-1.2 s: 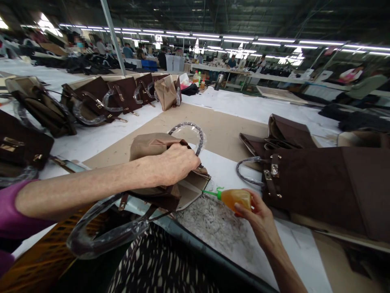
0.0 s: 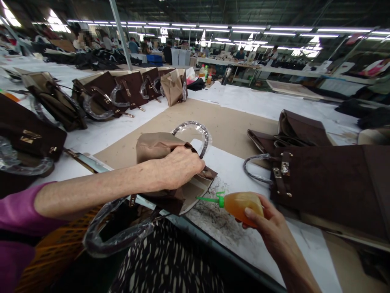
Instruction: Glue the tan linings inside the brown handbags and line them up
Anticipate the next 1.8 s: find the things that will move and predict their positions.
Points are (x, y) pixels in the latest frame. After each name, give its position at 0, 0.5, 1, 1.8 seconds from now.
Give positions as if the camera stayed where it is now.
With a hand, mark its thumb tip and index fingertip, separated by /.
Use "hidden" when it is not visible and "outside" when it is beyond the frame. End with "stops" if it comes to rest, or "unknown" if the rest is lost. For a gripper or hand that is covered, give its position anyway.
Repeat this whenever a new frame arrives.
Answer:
amber glue bottle with green nozzle: (243, 207) (238, 216) (239, 222) (239, 229)
right hand: (245, 207)/(242, 197) (243, 218)/(238, 205) (244, 224)/(235, 209) (244, 229)/(234, 214)

